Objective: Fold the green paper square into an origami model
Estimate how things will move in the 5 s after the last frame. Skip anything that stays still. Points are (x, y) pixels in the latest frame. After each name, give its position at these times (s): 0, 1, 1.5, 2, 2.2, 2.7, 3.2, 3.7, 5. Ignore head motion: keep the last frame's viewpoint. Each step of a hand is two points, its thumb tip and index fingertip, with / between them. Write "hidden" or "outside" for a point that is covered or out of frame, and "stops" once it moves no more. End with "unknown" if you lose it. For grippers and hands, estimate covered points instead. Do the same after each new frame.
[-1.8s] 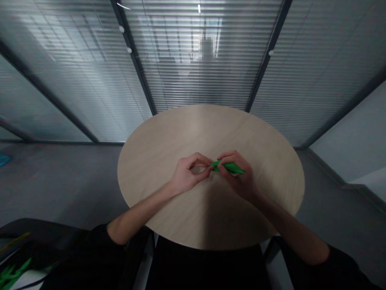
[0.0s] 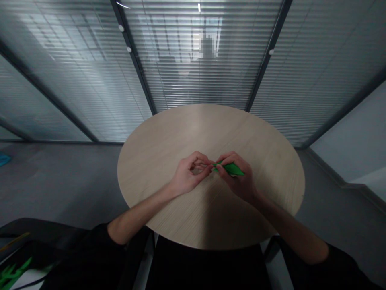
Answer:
green folded origami paper: (229, 168) (229, 167) (229, 166) (227, 165) (226, 165) (227, 165) (226, 165) (225, 164) (220, 161)

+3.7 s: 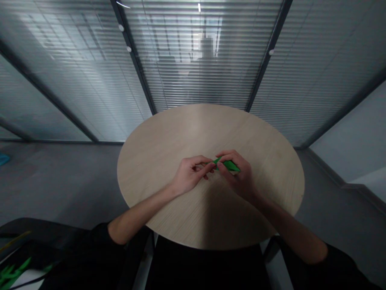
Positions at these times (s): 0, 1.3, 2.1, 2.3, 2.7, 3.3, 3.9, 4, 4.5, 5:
green folded origami paper: (226, 164) (220, 161) (218, 160) (218, 160) stops

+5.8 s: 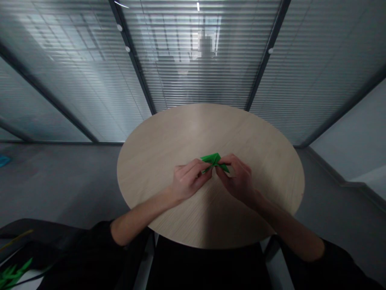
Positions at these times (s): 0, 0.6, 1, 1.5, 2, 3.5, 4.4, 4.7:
right hand: (217, 166)/(217, 167) (217, 166)/(217, 167) (216, 174)/(215, 168) (219, 162)/(215, 158) (217, 164)/(216, 165) (217, 164)/(215, 164) (217, 162)/(216, 157) (218, 162)/(216, 158)

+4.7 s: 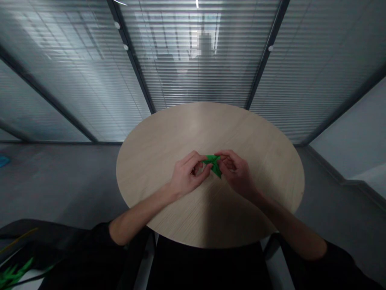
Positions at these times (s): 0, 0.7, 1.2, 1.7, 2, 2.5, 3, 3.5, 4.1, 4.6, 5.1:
green folded origami paper: (213, 162) (214, 161) (212, 162) (209, 167) (206, 162) (204, 166) (201, 166) stops
right hand: (218, 161)/(215, 157) (219, 159)/(216, 154) (217, 161)/(217, 159) (218, 161)/(213, 163) (217, 166)/(216, 163) (218, 164)/(218, 165) (217, 165)/(217, 165) (215, 165)/(219, 164) (216, 166)/(219, 167) (215, 164)/(218, 164) (217, 163)/(219, 163)

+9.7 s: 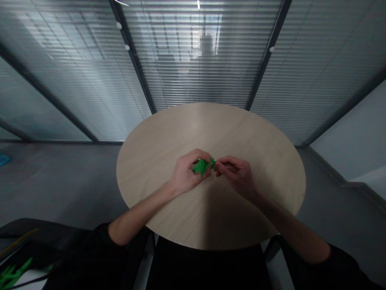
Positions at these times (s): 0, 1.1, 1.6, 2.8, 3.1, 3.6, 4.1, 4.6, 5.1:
green folded origami paper: (203, 166) (205, 165) (204, 166) (207, 164) (208, 164) (208, 165) (210, 165) stops
left hand: (212, 168)/(211, 165) (210, 166)/(211, 162) (212, 168)/(212, 163) (211, 168)/(217, 158) (210, 169)/(218, 158) (209, 170)/(219, 158) (211, 170)/(220, 158) (210, 170)/(220, 158) (210, 165)/(214, 157)

